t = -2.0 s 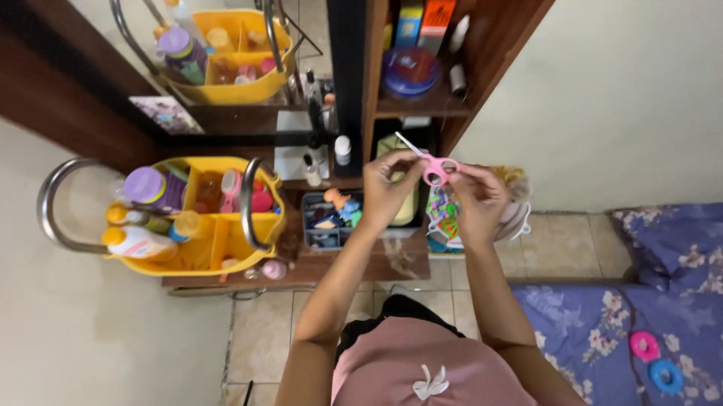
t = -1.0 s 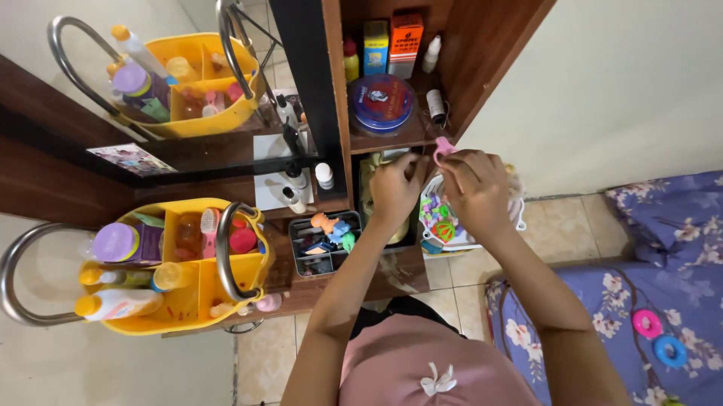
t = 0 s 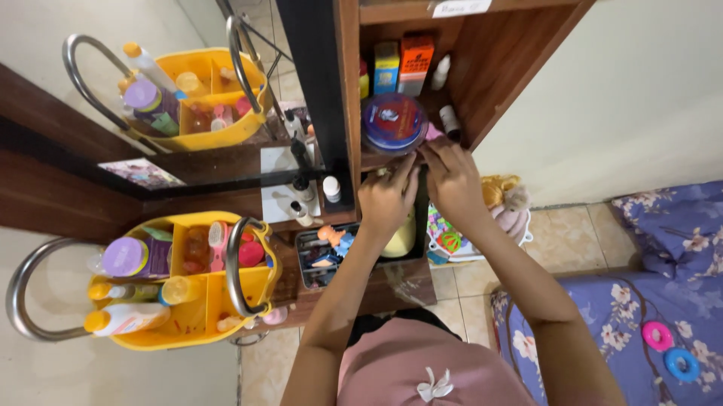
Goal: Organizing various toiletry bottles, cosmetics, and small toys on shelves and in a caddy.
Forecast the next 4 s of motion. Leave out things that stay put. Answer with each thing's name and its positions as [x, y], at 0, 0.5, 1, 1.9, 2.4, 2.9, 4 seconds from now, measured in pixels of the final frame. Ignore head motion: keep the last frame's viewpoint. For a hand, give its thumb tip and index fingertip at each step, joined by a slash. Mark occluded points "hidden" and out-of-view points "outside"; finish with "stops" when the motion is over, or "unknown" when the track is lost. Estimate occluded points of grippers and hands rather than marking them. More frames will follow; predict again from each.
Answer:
maroon lip gloss tube: hidden hidden hidden hidden [276, 251] [232, 347] [62, 350]
left hand: [415, 169]/[412, 153] [333, 219]/[317, 199] [305, 282]/[289, 268] [304, 252]/[287, 240] [289, 279]/[263, 263] [229, 382]/[211, 374] [61, 373]/[45, 362]
right hand: [432, 170]/[423, 146] [410, 218]/[400, 212] [326, 254]/[319, 243] [298, 242]/[291, 236] [279, 255]/[269, 246] [248, 329]/[232, 319] [65, 349]/[46, 342]

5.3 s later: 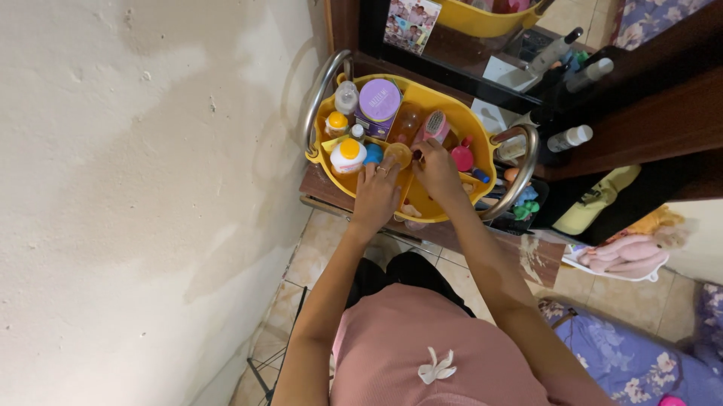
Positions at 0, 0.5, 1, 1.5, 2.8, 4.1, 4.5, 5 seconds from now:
maroon lip gloss tube: [417, 156] [416, 158] [409, 154] [401, 151] [401, 151] hidden hidden hidden
orange rubber animal toy: [512, 175] [512, 175] [512, 175] [512, 175] [505, 179] [597, 238] [620, 261] outside
left hand: [397, 189]/[398, 164] [402, 192]/[403, 164] [473, 195]/[479, 164] [602, 240]/[615, 223] [517, 191]/[513, 171] [626, 277]/[639, 253] [650, 296]/[670, 274] outside
right hand: [414, 165]/[414, 150] [417, 168]/[419, 144] [516, 195]/[520, 180] [618, 204]/[620, 198] [521, 182]/[522, 166] [624, 255]/[646, 233] [651, 281]/[678, 261] outside

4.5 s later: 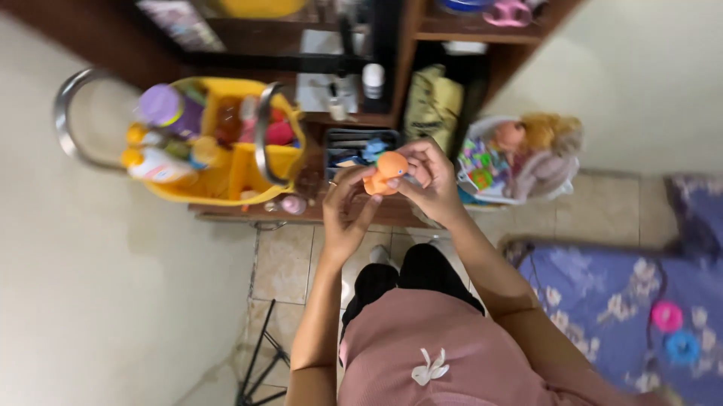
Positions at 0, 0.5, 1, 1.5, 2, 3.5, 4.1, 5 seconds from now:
orange rubber animal toy: [385, 174] [575, 185] [630, 171] [561, 180] [532, 188] [548, 195] stops
blue rubber dinosaur toy: [374, 149] [374, 149] [374, 149] [374, 149] [374, 149] [374, 149] [374, 149] [363, 138]
left hand: [380, 197]/[375, 170] [568, 200]/[581, 174] [622, 185]/[635, 162] [537, 195]/[538, 179] [516, 196]/[522, 178] [601, 182]/[613, 147] [411, 241]/[391, 215] [355, 154]/[345, 128]
right hand: [391, 183]/[404, 155] [579, 195]/[605, 173] [644, 173]/[635, 162] [558, 185]/[563, 173] [534, 193]/[531, 185] [644, 161]/[657, 143] [492, 163]/[487, 146] [365, 137]/[356, 123]

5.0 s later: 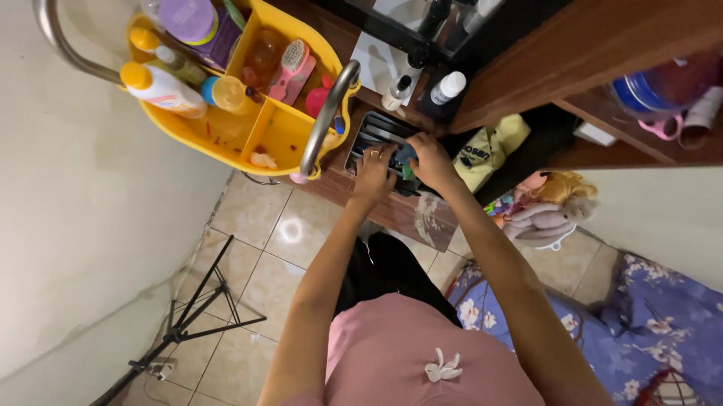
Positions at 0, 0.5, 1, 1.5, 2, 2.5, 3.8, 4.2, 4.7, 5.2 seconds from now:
blue rubber dinosaur toy: [404, 153] [400, 154] [450, 126] [515, 157] [614, 241] [719, 327] [526, 239] [512, 234] [510, 238] [501, 237]
left hand: [394, 175]/[395, 145] [391, 171]/[389, 142] [439, 155]/[435, 109] [519, 212]/[539, 165] [621, 283]/[651, 262] outside [521, 237]/[533, 233] [514, 226]/[516, 224] [506, 228]/[506, 226] [501, 228]/[501, 225]
right hand: [411, 160]/[408, 142] [408, 153]/[399, 139] [466, 146]/[475, 120] [530, 190]/[550, 165] [630, 279]/[662, 264] outside [537, 252]/[539, 241] [521, 246]/[519, 236] [517, 248]/[516, 238] [507, 247]/[509, 236]

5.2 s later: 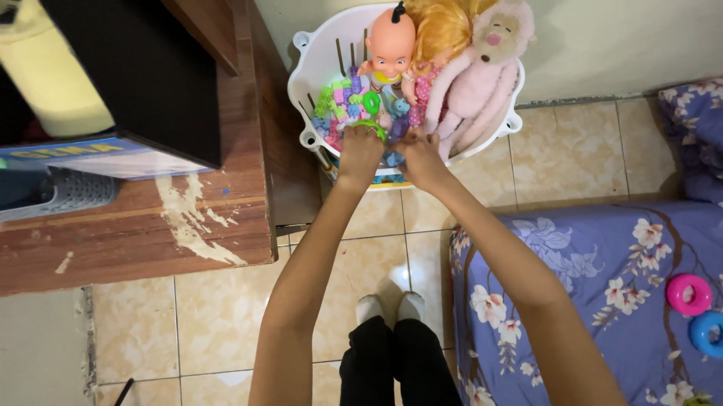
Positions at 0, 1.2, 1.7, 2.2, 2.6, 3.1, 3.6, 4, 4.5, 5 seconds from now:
blue rubber dinosaur toy: [392, 159] hidden hidden [276, 137] stops
green rubber dinosaur toy: [10, 140] [10, 140] [10, 140] [10, 140] outside [90, 112] outside outside outside outside

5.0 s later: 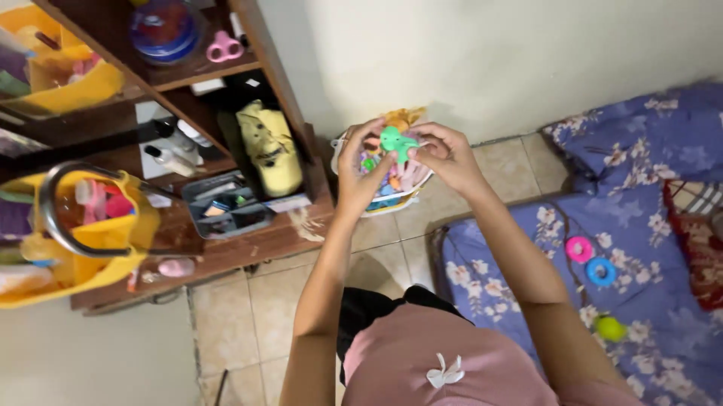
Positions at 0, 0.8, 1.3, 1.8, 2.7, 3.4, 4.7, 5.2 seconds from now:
green rubber dinosaur toy: [396, 143] [421, 175] [401, 191] [394, 190] hidden hidden hidden hidden
left hand: [391, 151]/[377, 118] [431, 177]/[428, 160] [403, 192]/[400, 182] [397, 194]/[393, 183] [408, 249]/[400, 233] [303, 335]/[283, 336] [156, 211]/[127, 190] [152, 169]/[126, 151]
right hand: [412, 151]/[411, 131] [444, 171]/[435, 158] [412, 186]/[405, 179] [403, 187]/[398, 181] [421, 228]/[413, 214] [359, 273]/[342, 258] [180, 183]/[166, 163] [162, 165]/[141, 138]

